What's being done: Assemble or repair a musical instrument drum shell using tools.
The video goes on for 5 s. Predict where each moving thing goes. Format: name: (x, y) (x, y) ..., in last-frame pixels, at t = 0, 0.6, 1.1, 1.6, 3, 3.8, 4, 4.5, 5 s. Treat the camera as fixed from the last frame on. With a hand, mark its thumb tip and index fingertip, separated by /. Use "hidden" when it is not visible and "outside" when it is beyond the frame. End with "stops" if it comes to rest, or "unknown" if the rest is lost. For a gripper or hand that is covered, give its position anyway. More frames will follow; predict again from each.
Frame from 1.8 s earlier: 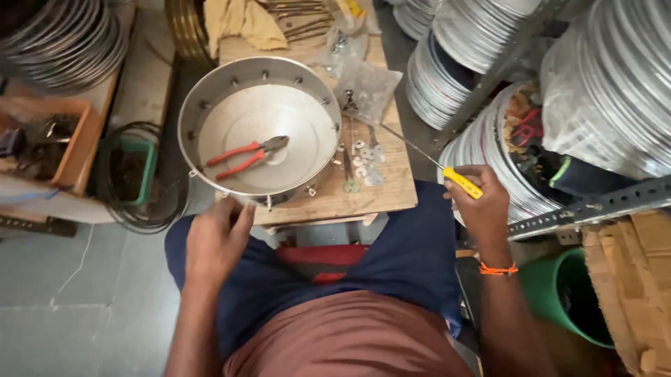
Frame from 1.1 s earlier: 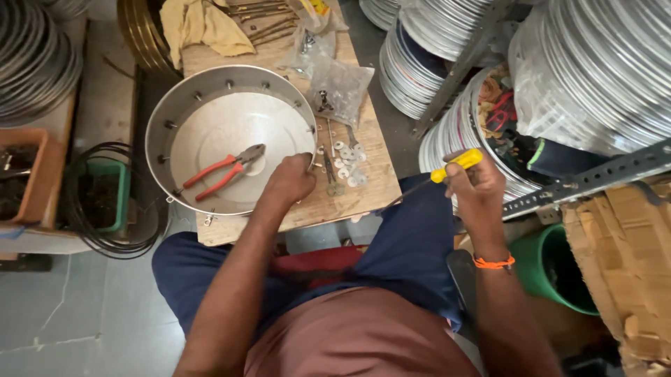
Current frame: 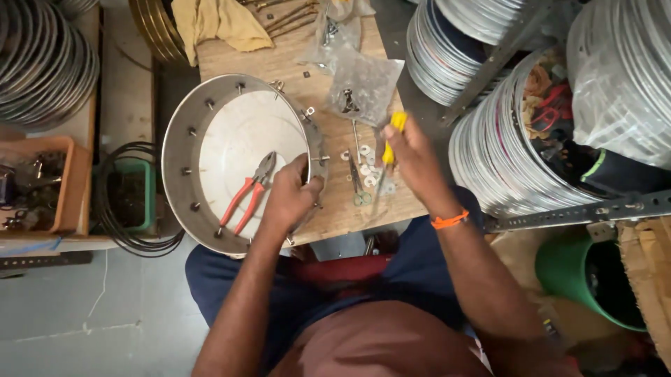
round steel drum shell: (242, 164) (239, 165) (242, 164) (239, 179) (239, 187) (235, 193) (244, 198) (237, 202) (239, 208)
yellow-handled screwdriver: (386, 165) (370, 79) (347, 94) (353, 146) (341, 235) (284, 225) (275, 157) (300, 109) (326, 121)
left hand: (317, 179)/(317, 169) (320, 196)/(322, 173) (322, 198)/(325, 176) (308, 198)/(317, 180) (312, 201)/(309, 203) (319, 229)/(308, 207) (327, 217)/(329, 220) (327, 227)/(327, 229) (324, 235)/(322, 237)
right hand: (389, 128)/(385, 131) (387, 21)/(385, 8) (342, 43)/(345, 28) (363, 123)/(367, 129) (345, 291)/(348, 275) (271, 240)/(285, 211) (252, 169)/(270, 143) (263, 47)/(273, 41) (311, 63)/(307, 64)

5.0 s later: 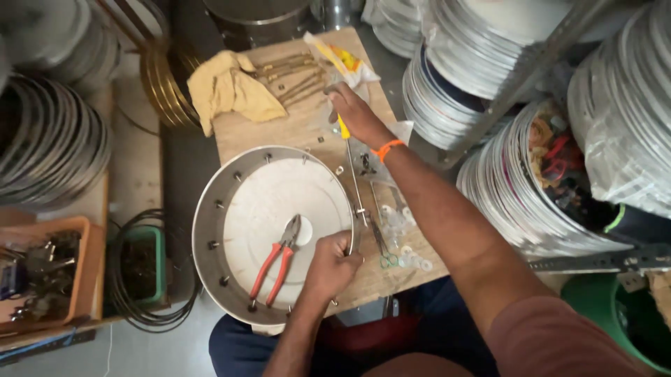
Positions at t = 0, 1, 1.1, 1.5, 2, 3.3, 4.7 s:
round steel drum shell: (275, 235) (276, 218) (275, 219) (269, 220) (273, 210) (268, 230) (270, 232)
yellow-handled screwdriver: (348, 147) (350, 157) (348, 156) (342, 161) (356, 158) hidden (393, 270)
left hand: (355, 256)/(353, 258) (321, 268)/(321, 266) (317, 268)/(324, 263) (306, 266)/(316, 257) (326, 259)/(322, 259) (340, 252)/(344, 249) (354, 235)/(353, 227)
right hand: (332, 95)/(327, 96) (359, 165)/(353, 134) (357, 166)/(350, 134) (346, 165)/(345, 136) (361, 165)/(355, 136) (427, 146)/(422, 155) (392, 264)/(388, 272)

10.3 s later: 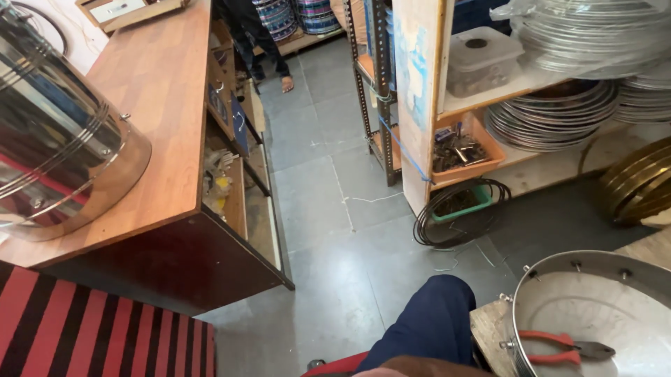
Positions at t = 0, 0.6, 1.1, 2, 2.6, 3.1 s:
round steel drum shell: (596, 323) (586, 324) (608, 313) (625, 334) (611, 338) (611, 332)
right hand: (515, 369)/(527, 361) outside outside outside outside outside

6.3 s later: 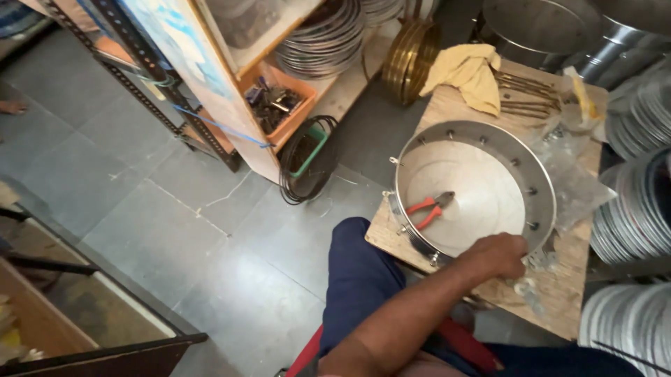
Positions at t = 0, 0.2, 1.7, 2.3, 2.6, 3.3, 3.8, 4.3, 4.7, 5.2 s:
yellow-handled screwdriver: hidden hidden (597, 225) (600, 217) (610, 207) (572, 233) (547, 255) (525, 277) (531, 291) (522, 291)
left hand: (515, 266)/(516, 257) (515, 252)/(520, 243) (523, 255)/(527, 245) (525, 258)/(530, 244) (510, 257)/(521, 243) (499, 257)/(514, 250) (508, 240)/(521, 233) (526, 225)/(530, 217) (536, 257)/(539, 235) (493, 223)/(490, 207)

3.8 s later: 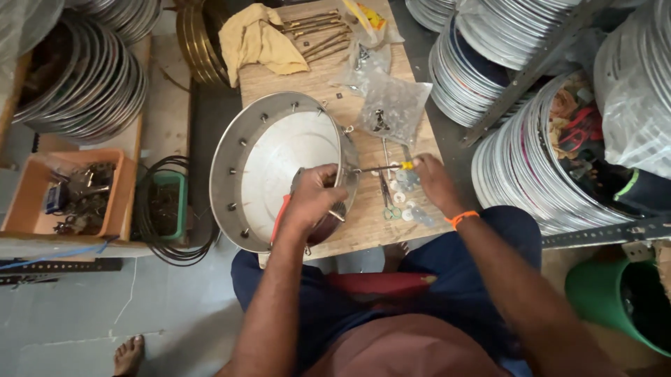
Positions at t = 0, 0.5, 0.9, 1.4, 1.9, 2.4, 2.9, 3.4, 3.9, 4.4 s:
yellow-handled screwdriver: (396, 167) (389, 200) (389, 217) (388, 218) (384, 218) (392, 214) stops
red-handled pliers: (285, 205) (285, 205) (285, 205) (285, 205) (293, 193) (306, 178) (312, 153) (317, 167) (323, 164) (323, 164)
left hand: (346, 192)/(352, 178) (351, 169)/(351, 158) (379, 184)/(372, 163) (337, 178)/(329, 164) (299, 203)/(284, 193) (306, 189)/(314, 183) (314, 181)/(323, 160) (305, 193)/(319, 166) (310, 188)/(323, 163) (309, 190)/(325, 161)
right hand: (416, 161)/(417, 160) (404, 227)/(413, 224) (389, 263)/(399, 274) (392, 256)/(385, 265) (391, 257)/(384, 265) (402, 245)/(392, 254) (403, 245)/(393, 252) (403, 244)/(395, 251) (402, 245)/(393, 253) (398, 251)/(397, 261)

